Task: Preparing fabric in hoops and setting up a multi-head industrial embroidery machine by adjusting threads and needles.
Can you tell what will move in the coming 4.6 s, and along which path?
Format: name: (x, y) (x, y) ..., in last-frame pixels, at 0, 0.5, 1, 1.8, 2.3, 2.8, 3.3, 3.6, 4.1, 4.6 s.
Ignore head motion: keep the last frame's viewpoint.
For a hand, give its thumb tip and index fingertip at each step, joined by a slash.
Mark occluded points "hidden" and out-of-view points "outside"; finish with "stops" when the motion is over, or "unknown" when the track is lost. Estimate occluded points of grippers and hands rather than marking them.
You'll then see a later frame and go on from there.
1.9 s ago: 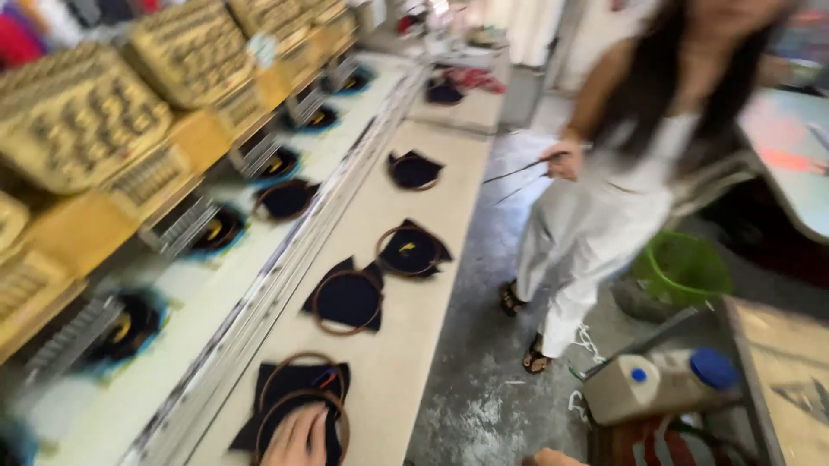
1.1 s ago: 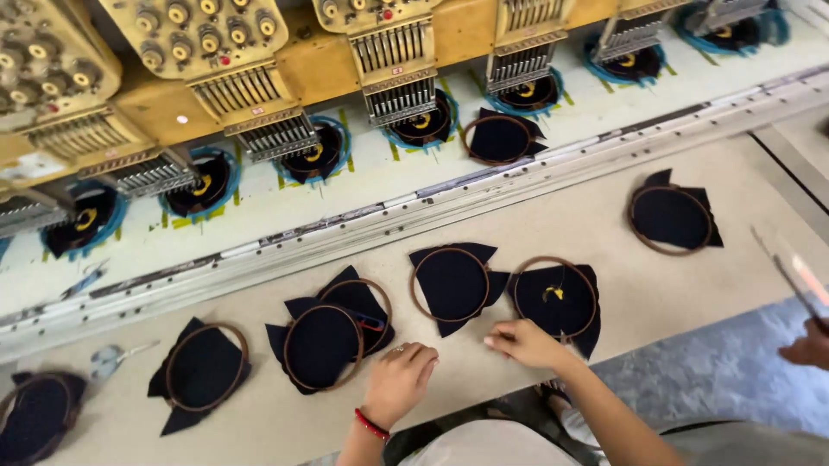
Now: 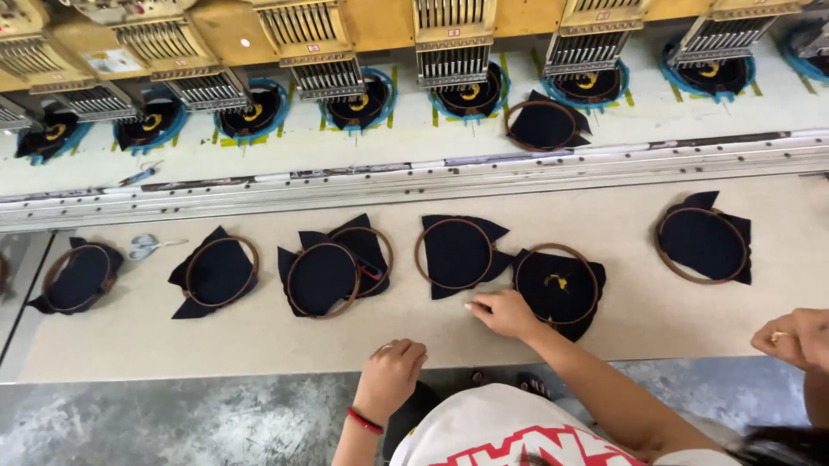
left hand: (421, 355)/(423, 357) (416, 358)/(418, 356) (433, 349)/(432, 348) (431, 360)/(426, 362) (331, 389)/(328, 387) outside (50, 341)/(57, 342) (27, 279)/(35, 272) (9, 60)/outside (79, 123)/(78, 124)
right hand: (468, 306)/(483, 315) (463, 307)/(464, 312) (464, 311)/(471, 320) (468, 308)/(473, 305) (475, 299)/(484, 301) (508, 311)/(513, 306) (366, 221)/(369, 235) (166, 190)/(161, 179) (132, 179)/(134, 166) (151, 173)/(151, 166)

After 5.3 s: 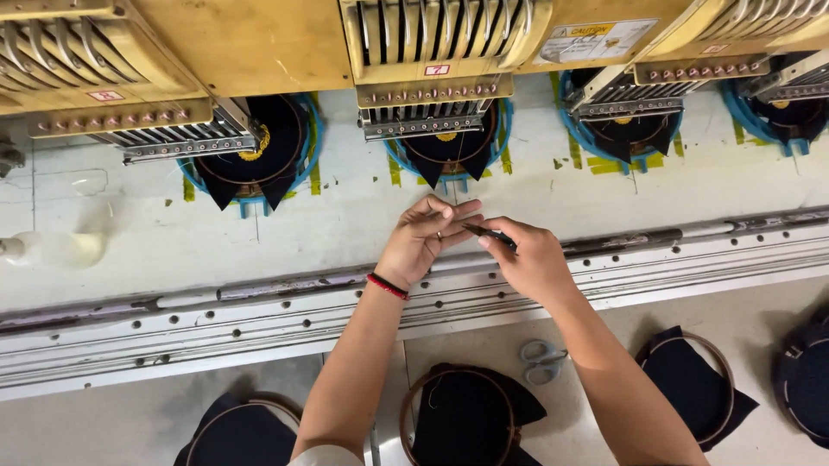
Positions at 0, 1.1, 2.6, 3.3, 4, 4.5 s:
blue thread snips: (491, 234) (507, 204) stops
left hand: (453, 209)/(448, 213) (450, 120)/(465, 115) (447, 108)/(465, 106) (444, 117)/(455, 122) (443, 137)/(450, 137) (443, 131)/(446, 137)
right hand: (484, 240)/(480, 227) (480, 94)/(478, 86) (471, 78)/(471, 79) (471, 117)/(447, 105) (462, 119)/(457, 120) (456, 118)/(452, 118)

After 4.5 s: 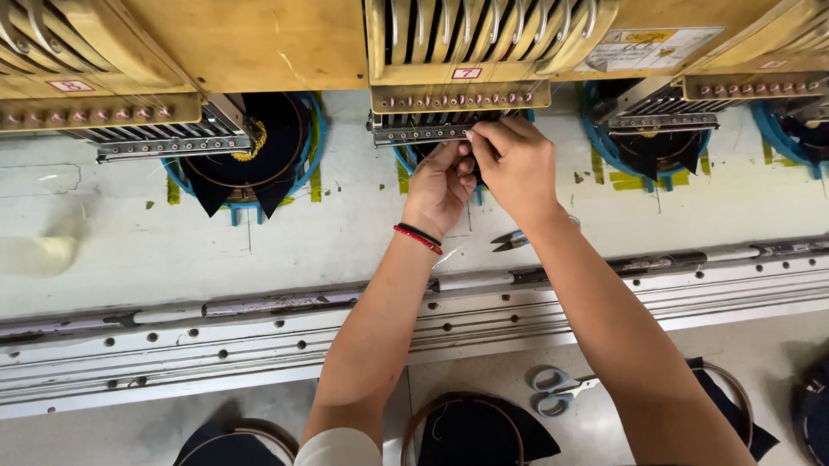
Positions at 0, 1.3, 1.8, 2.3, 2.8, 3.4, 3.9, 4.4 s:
left hand: (459, 138)/(462, 146) (447, 158)/(456, 148) (445, 156)/(452, 149) (445, 156)/(453, 148) (446, 155)/(456, 145) (446, 153)/(458, 145) (451, 150)/(456, 149) (448, 138)/(451, 139)
right hand: (477, 128)/(473, 127) (469, 152)/(470, 152) (468, 154)/(470, 154) (469, 153)/(469, 153) (470, 151)/(471, 151) (472, 150)/(472, 151) (471, 146)/(472, 148) (470, 144)/(470, 140)

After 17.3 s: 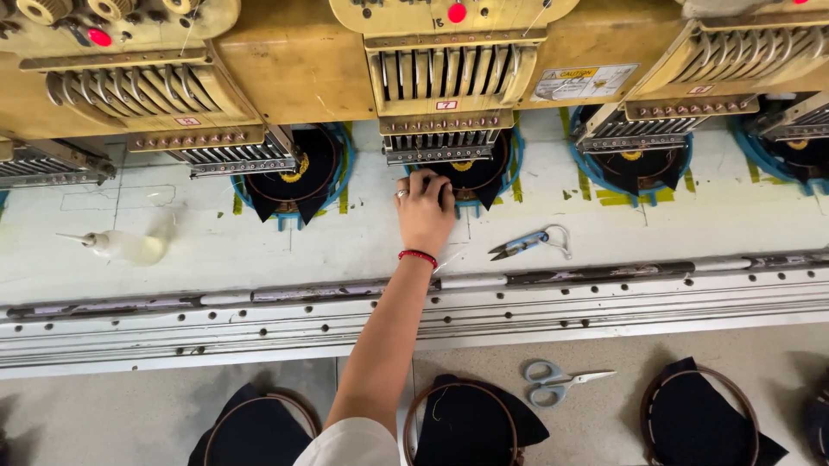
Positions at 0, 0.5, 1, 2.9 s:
left hand: (446, 188)/(444, 186) (444, 188)/(442, 186) (445, 185)/(444, 182) outside

